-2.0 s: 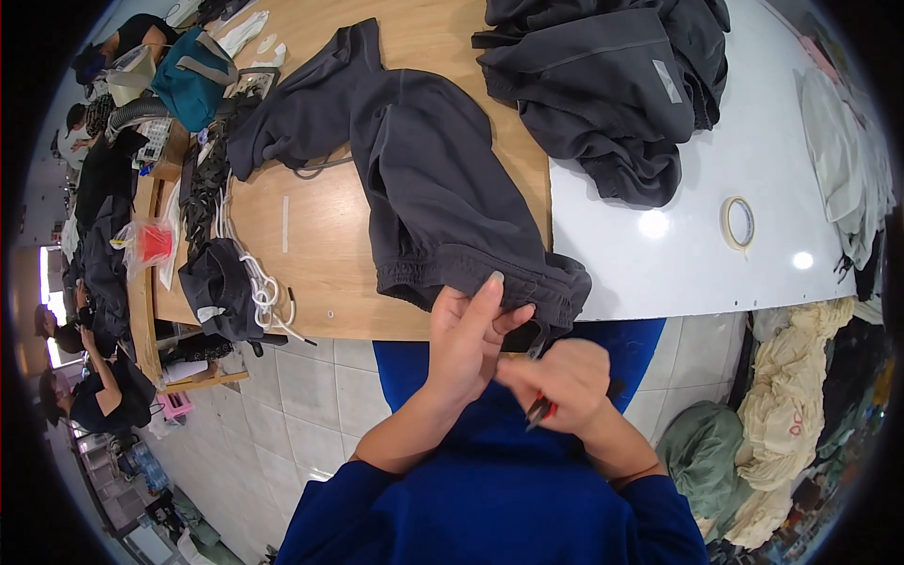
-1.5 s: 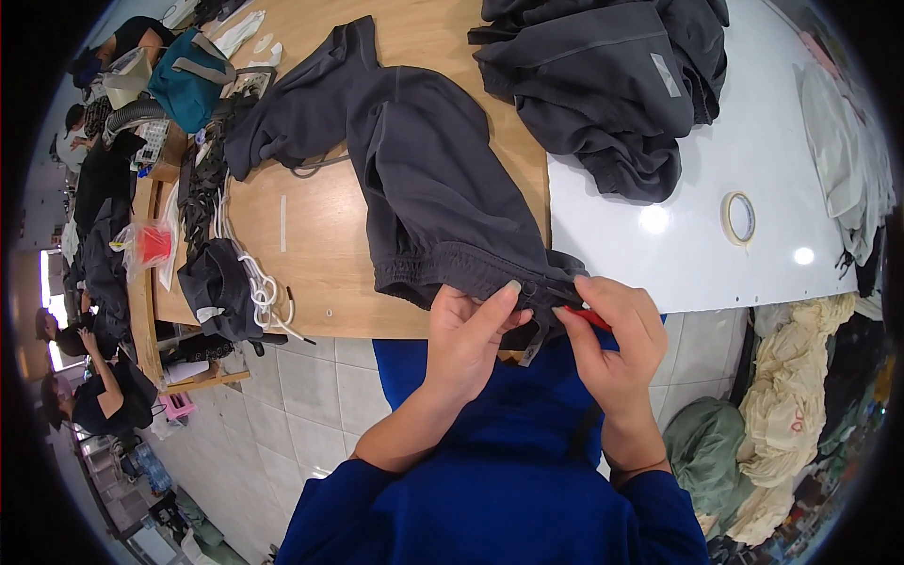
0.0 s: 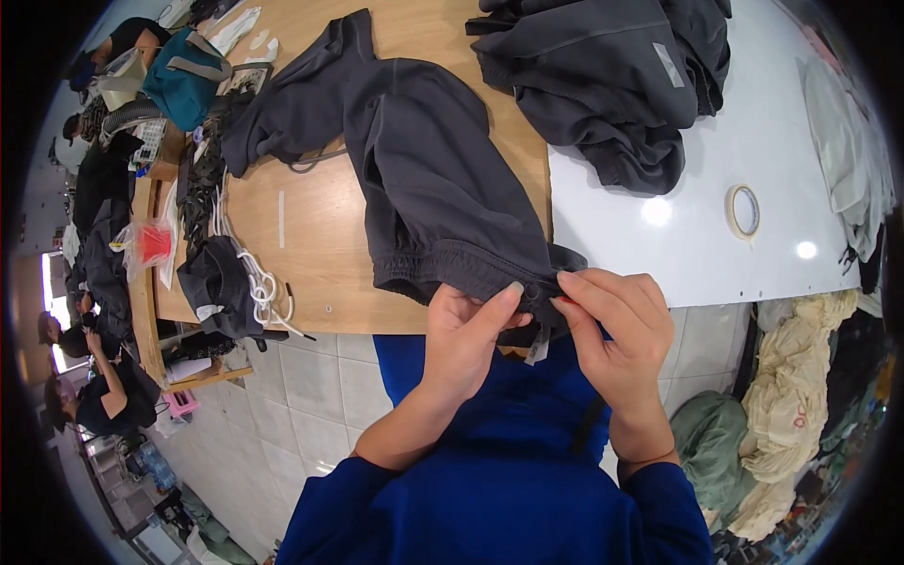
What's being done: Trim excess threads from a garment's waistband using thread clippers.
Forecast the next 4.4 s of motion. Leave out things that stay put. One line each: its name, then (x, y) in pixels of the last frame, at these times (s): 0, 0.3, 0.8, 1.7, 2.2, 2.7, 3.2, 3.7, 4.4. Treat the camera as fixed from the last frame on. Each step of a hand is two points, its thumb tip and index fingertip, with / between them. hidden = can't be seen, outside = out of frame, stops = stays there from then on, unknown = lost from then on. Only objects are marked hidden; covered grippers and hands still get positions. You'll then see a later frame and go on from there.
red thread clippers: (576, 307) (576, 305) (579, 314) (557, 364) (555, 393) (577, 371) (599, 322) (581, 309) (583, 309)
left hand: (504, 291)/(503, 264) (504, 292)/(503, 266) (496, 286)/(504, 265) (500, 284)/(511, 267) (493, 273)/(502, 251) (508, 284)/(514, 267) (498, 281)/(514, 260) (498, 286)/(509, 263) (501, 292)/(513, 266)
right hand: (567, 302)/(569, 278) (567, 305)/(575, 280) (566, 312)/(576, 285) (532, 372)/(549, 325) (515, 369)/(518, 352) (542, 335)/(552, 328) (570, 332)/(596, 288) (574, 314)/(583, 285) (573, 316)/(584, 285)

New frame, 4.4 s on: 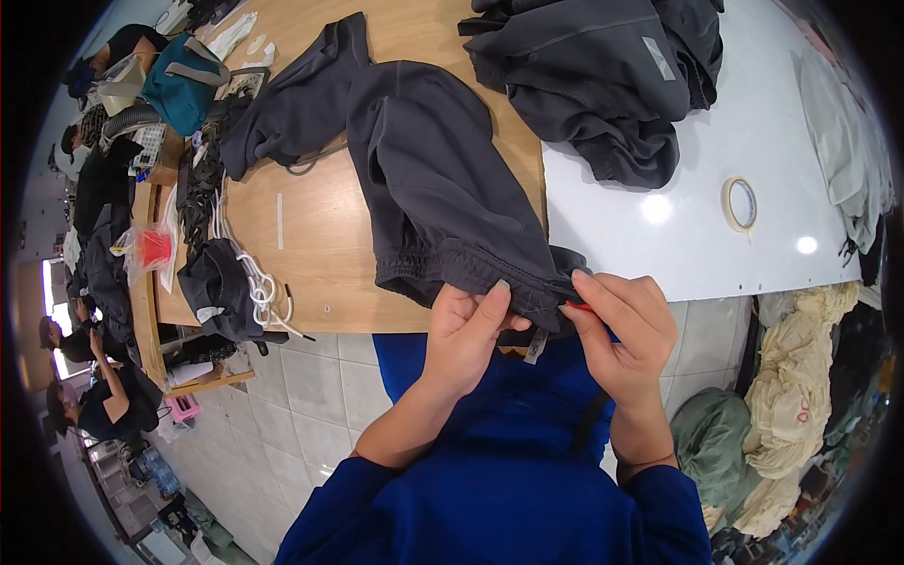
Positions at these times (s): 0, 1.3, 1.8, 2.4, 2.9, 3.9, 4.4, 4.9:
red thread clippers: (578, 302) (571, 300) (581, 303) (577, 353) (589, 333) (579, 312) (575, 308) hidden
left hand: (495, 287)/(507, 260) (508, 291)/(513, 265) (507, 292)/(512, 267) (513, 288)/(521, 276) stops
right hand: (569, 310)/(578, 277) (567, 314)/(571, 284) (575, 313)/(579, 285) (545, 322)/(549, 311) (552, 315)/(568, 299) (574, 325)/(582, 283) (576, 323)/(578, 287) unknown

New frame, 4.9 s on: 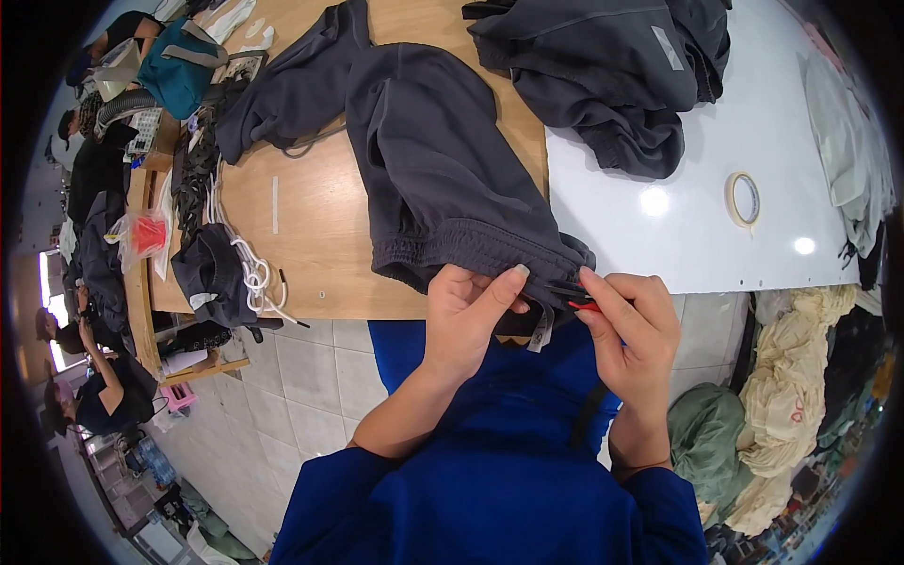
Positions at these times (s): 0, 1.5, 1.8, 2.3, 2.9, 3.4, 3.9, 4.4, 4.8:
dark gray shorts: hidden (452, 184) (454, 180) (456, 178) (473, 179) (466, 174) (461, 187) stops
red thread clippers: hidden (597, 284) (550, 324) (599, 289) (632, 275) (638, 260) (514, 231) (499, 229) (572, 222)

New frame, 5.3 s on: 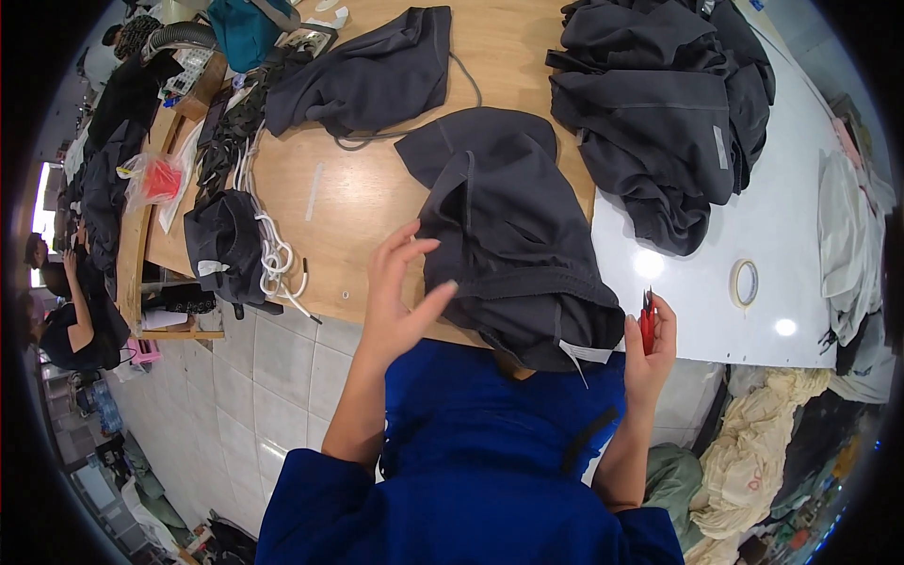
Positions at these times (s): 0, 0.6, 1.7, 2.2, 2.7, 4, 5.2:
red thread clippers: (647, 323) (636, 341) (633, 322) (641, 338) (540, 429) (612, 349) (627, 366)
left hand: (440, 282)/(432, 247) (584, 302)/(597, 273) (559, 324)/(569, 333) (546, 302)/(553, 320) (545, 306)/(558, 314) (565, 320)/(575, 325) (558, 299)/(569, 314)
right hand: (633, 319)/(650, 295) (620, 327)/(617, 321) (607, 321)/(594, 339) (615, 338)/(602, 355) (521, 432)/(527, 401) (597, 356)/(613, 326) (591, 379)/(629, 332)

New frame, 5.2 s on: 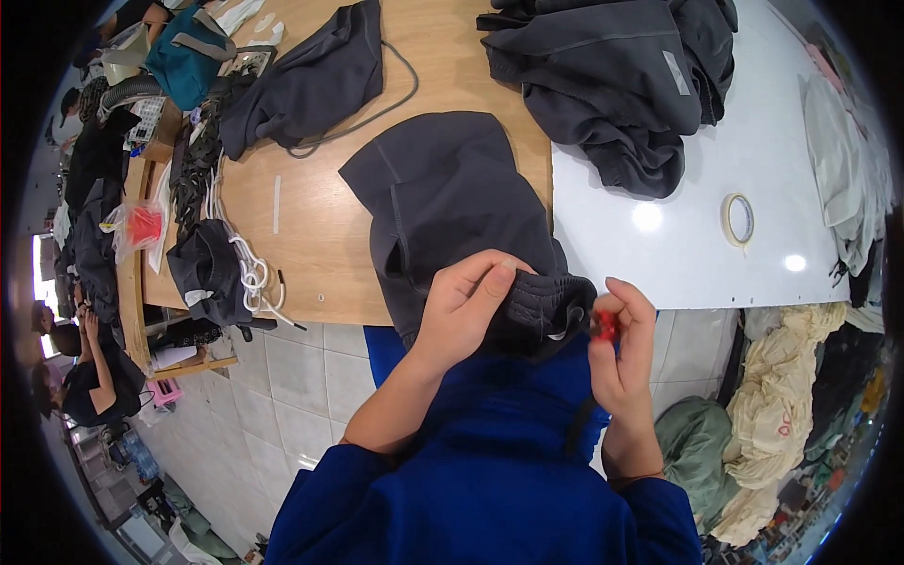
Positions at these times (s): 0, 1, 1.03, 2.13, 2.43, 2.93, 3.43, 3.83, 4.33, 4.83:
red thread clippers: (605, 326) (583, 308) (583, 308) (570, 322) (552, 398) (588, 312) (581, 307) (580, 306) (581, 328) (540, 421)
left hand: (510, 264)/(531, 279) (516, 275)/(534, 289) (516, 275)/(535, 289) (524, 275)/(533, 280) (522, 269)/(535, 278) (516, 264)/(532, 282) (523, 273)/(536, 282) (525, 275)/(537, 282) (527, 269)/(542, 285) (515, 257)/(529, 262)
right hand: (565, 347)/(603, 288) (571, 319)/(581, 289) (571, 320)/(581, 290) (550, 313)/(564, 305) (526, 386)/(541, 376) (573, 321)/(591, 291) (572, 316)/(587, 288) (567, 318)/(584, 287) (539, 328)/(575, 283) (521, 392)/(529, 380)

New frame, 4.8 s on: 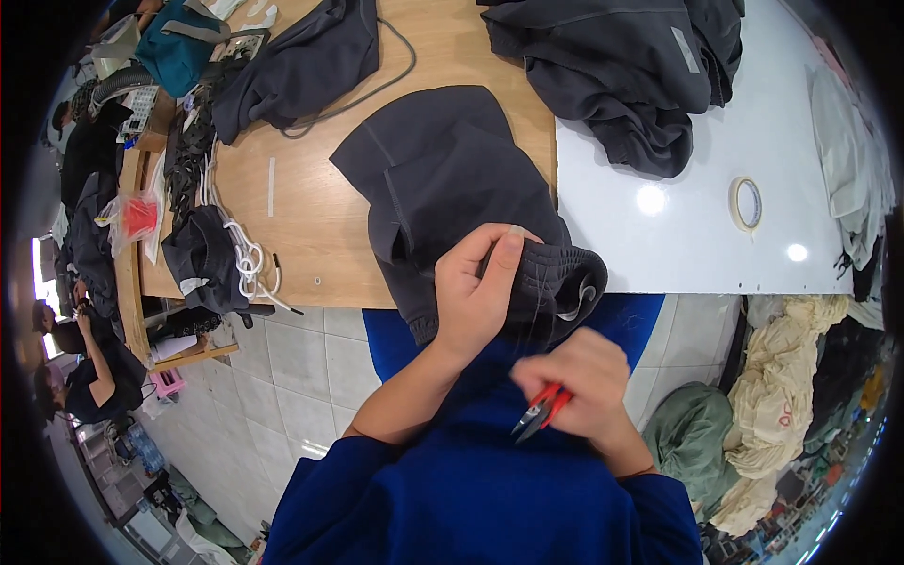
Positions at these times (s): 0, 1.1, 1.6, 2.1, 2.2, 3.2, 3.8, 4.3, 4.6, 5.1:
red thread clippers: (544, 410) (591, 297) (583, 299) (584, 300) (584, 300) (602, 302) (585, 309) (574, 308) (594, 310) (586, 312)
left hand: (517, 236)/(531, 240) (517, 245)/(538, 260) (521, 251)/(541, 262) (528, 252)/(544, 266) (530, 254)/(546, 267) (501, 232)/(528, 250) (511, 241)/(534, 261) (523, 251)/(540, 258) (515, 242)/(535, 254) (514, 241)/(537, 259)
right hand: (524, 379)/(532, 367) (572, 311)/(594, 278) (567, 313)/(589, 278) (565, 311)/(585, 278) (565, 310)/(584, 279) (576, 319)/(601, 283) (567, 319)/(588, 289) (565, 319)/(580, 292) (571, 322)/(595, 288) (567, 322)/(587, 291)

